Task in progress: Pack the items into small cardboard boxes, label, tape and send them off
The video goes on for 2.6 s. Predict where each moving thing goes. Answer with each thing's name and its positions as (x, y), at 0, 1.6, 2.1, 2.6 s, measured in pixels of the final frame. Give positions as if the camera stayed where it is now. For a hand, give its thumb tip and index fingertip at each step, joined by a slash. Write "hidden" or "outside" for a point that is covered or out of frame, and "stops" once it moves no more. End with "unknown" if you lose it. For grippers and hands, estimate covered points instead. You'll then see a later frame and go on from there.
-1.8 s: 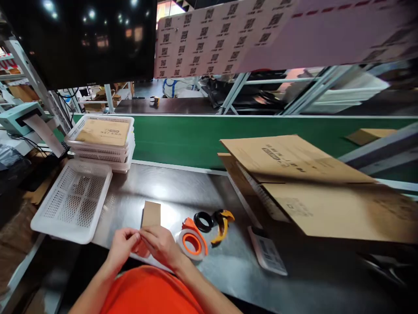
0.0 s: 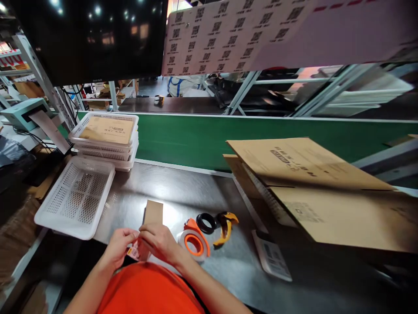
white shipping label: (138, 249) (141, 256) (148, 248) hidden
left hand: (140, 232)/(139, 238) (146, 237)/(144, 242) (127, 238)/(121, 243) (135, 246)/(138, 247)
right hand: (140, 236)/(138, 237) (146, 241)/(143, 242) (159, 236)/(159, 237) unknown

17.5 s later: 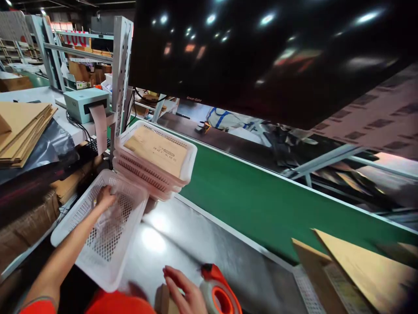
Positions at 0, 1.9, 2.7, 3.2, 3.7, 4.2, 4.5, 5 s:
small brown cardboard box: (166, 301) outside stops
clear bubble wrap bag with small item: (110, 214) outside (195, 296) (192, 284) (181, 286) outside outside outside
left hand: (118, 195)/(117, 190) (201, 312)/(180, 298) (201, 312)/(190, 305) outside/(199, 308) outside outside outside outside
right hand: (166, 275)/(162, 267) outside unknown

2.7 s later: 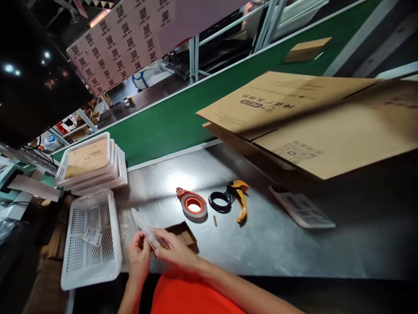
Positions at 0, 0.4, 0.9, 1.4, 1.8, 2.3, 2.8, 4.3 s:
clear bubble wrap bag with small item: (146, 230) (145, 225) (138, 233) (150, 247) (145, 244) (155, 252) (149, 238) (158, 258)
left hand: (151, 236)/(150, 238) (156, 236)/(158, 234) (155, 238)/(158, 237) (143, 246)/(145, 245) (139, 247)/(141, 246) (141, 243)/(144, 241) (132, 239)/(128, 233) (146, 250)/(150, 248)

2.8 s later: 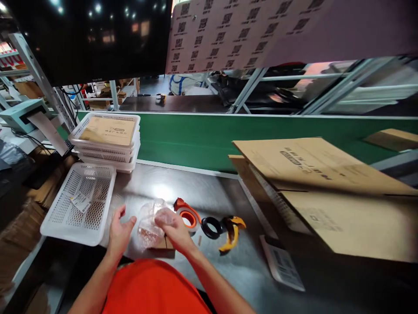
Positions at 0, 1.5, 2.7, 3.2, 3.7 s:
clear bubble wrap bag with small item: (152, 224) (152, 244) (156, 237) (155, 238) (165, 243)
left hand: (138, 218)/(131, 211) (146, 232)/(145, 232) (149, 230)/(147, 223) (151, 236)/(149, 223) (161, 242)/(158, 243)
right hand: (153, 219)/(154, 222) (157, 236)/(158, 223) (164, 246)/(157, 236) (158, 243)/(155, 245) (174, 267)/(171, 247)

